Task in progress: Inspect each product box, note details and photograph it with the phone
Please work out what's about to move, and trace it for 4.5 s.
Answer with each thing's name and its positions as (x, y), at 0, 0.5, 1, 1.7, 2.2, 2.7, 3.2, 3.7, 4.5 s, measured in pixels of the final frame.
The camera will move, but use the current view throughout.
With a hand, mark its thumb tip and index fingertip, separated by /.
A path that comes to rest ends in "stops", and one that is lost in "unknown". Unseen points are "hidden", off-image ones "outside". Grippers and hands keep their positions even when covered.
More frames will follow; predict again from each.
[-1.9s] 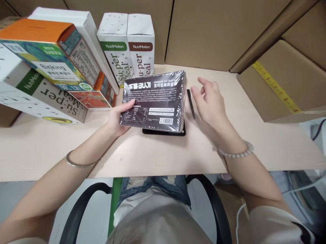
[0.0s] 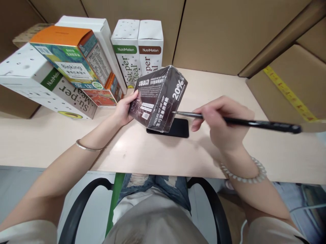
dark brown shrink-wrapped oat crisp box: (159, 99) (155, 94) (154, 88) (152, 85) (152, 87) (151, 88) (151, 85) (153, 84) (159, 85)
black pen: (238, 122) (187, 108) (184, 110) stops
black smartphone: (169, 128) (169, 128) (166, 126) (181, 133) (211, 90) (201, 96) (194, 112) (165, 133) (163, 131)
left hand: (139, 90)/(144, 89) (138, 90)/(141, 90) (136, 85)/(140, 84) (134, 83)/(137, 84) (135, 83)/(137, 85) (135, 81)/(139, 83) (134, 83)/(137, 84) (136, 87)/(140, 88) (138, 88)/(142, 86)
right hand: (201, 102)/(197, 111) (184, 108)/(176, 107) (169, 133)/(169, 115) (188, 148)/(182, 122) (198, 136)/(213, 85) (187, 132)/(203, 82) (191, 144)/(191, 102) (173, 143)/(163, 123) (161, 141)/(162, 112)

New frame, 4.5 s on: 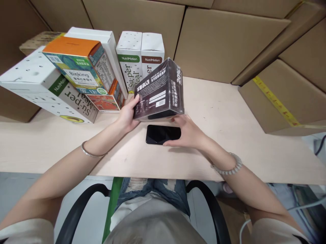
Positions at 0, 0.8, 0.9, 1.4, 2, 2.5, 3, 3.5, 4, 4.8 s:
dark brown shrink-wrapped oat crisp box: (160, 91) (176, 97) (176, 96) (199, 72) (195, 63) (194, 62) (197, 59) stops
white Super Meal box with brown label: (153, 52) (153, 52) (153, 52) (153, 52) (153, 52) (153, 52) (147, 56) (160, 73) (175, 92) (178, 104)
left hand: (140, 94)/(143, 91) (161, 117)/(150, 94) (160, 114)/(149, 91) (152, 105)/(145, 91) (155, 110)/(148, 93) (153, 108)/(145, 92) (151, 107)/(138, 89) (141, 93)/(139, 94) (153, 108)/(155, 102) (154, 121)/(148, 96)
right hand: (162, 144)/(163, 117) (190, 105)/(203, 92) (191, 104)/(202, 91) (200, 75)/(220, 62) (193, 66)/(209, 57) (190, 65)/(210, 51) (142, 65)/(148, 48) unknown

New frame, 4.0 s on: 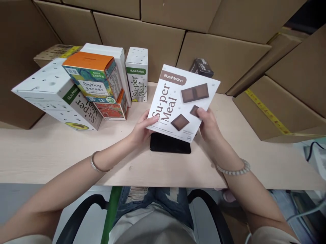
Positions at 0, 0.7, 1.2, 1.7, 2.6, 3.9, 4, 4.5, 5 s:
black pen: (186, 123) (186, 123) (186, 123) (186, 123) (186, 123) hidden hidden hidden (194, 119)
white Super Meal box with brown label: (182, 103) (182, 114) (179, 108) (188, 107) (187, 100) (174, 116) (175, 116) (166, 109) (162, 104)
left hand: (158, 117)/(159, 110) (159, 128)/(152, 105) (149, 104)/(154, 105) unknown
right hand: (193, 107)/(189, 100) (180, 130)/(179, 111) (180, 121)/(183, 110) (198, 113)/(204, 98) (187, 125)/(186, 106) (176, 120)/(173, 104) (178, 117)/(174, 103) (186, 117)/(189, 109) (193, 116)/(188, 115)

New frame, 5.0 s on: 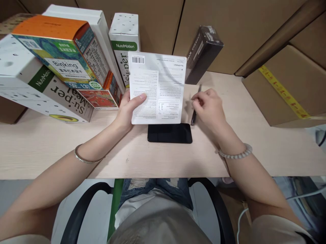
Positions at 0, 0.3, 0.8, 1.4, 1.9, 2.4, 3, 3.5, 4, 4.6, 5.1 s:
black pen: (196, 106) (206, 87) (248, 126) (207, 136) (233, 131) (192, 109) (180, 112) stops
black smartphone: (170, 134) (170, 134) (170, 134) (170, 134) (170, 134) (170, 134) (170, 134) (167, 134) (182, 104) (180, 100) (179, 100)
white Super Meal box with brown label: (157, 89) (157, 88) (168, 92) (179, 96) (176, 94) (154, 81) (152, 81) (148, 79) stops
left hand: (146, 95)/(145, 89) (147, 96)/(143, 89) (154, 108)/(144, 89) (168, 121)/(154, 92) (164, 115)/(148, 90) (146, 98)/(131, 78) (146, 97)/(129, 80) (144, 94)/(130, 82) (147, 96)/(131, 80) (150, 101)/(130, 80) (149, 99)/(130, 80)
right hand: (195, 102)/(190, 101) (208, 92)/(195, 90) (230, 99)/(220, 100) (175, 115)/(175, 117) (182, 113)/(186, 116) (202, 103)/(195, 103) (177, 136)/(177, 127) (179, 146)/(173, 130) (180, 134)/(195, 92) (173, 133)/(195, 88) (176, 131)/(197, 89)

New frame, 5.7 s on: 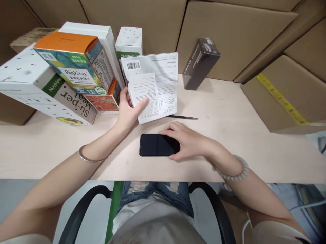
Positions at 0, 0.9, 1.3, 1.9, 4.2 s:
white Super Meal box with brown label: (152, 87) (284, 35) (236, 75) hidden (224, 64)
white Super Meal box with green label: (129, 45) (129, 45) (129, 45) (129, 45) (173, 99)
left hand: (147, 99)/(132, 87) (142, 93)/(143, 94) (145, 96)/(143, 97) (149, 105)/(145, 98) (129, 87)/(153, 98)
right hand: (169, 156)/(157, 138) (243, 82)/(279, 65) (222, 90)/(249, 83) unknown

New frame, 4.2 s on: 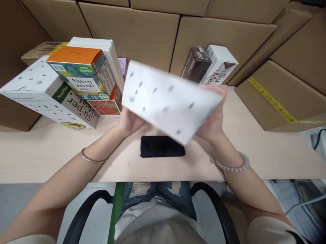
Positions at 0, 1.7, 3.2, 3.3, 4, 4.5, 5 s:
black pen: hidden hidden (234, 129) (216, 134) (196, 136) (198, 141) (168, 123)
white Super Meal box with green label: (171, 102) (156, 110) (156, 99) (158, 99) (167, 106) (162, 101) (150, 92)
left hand: (131, 93)/(152, 102) (158, 123)/(156, 103) (145, 100)/(140, 94) (147, 102)/(141, 93) (160, 113)/(149, 95) (154, 106)/(143, 91) (146, 101)/(129, 82)
right hand: (176, 120)/(186, 96) (172, 132)/(191, 100) (201, 109)/(198, 106) (188, 114)/(189, 114) (167, 119)/(170, 124) (180, 120)/(180, 124) (186, 123)/(181, 124)

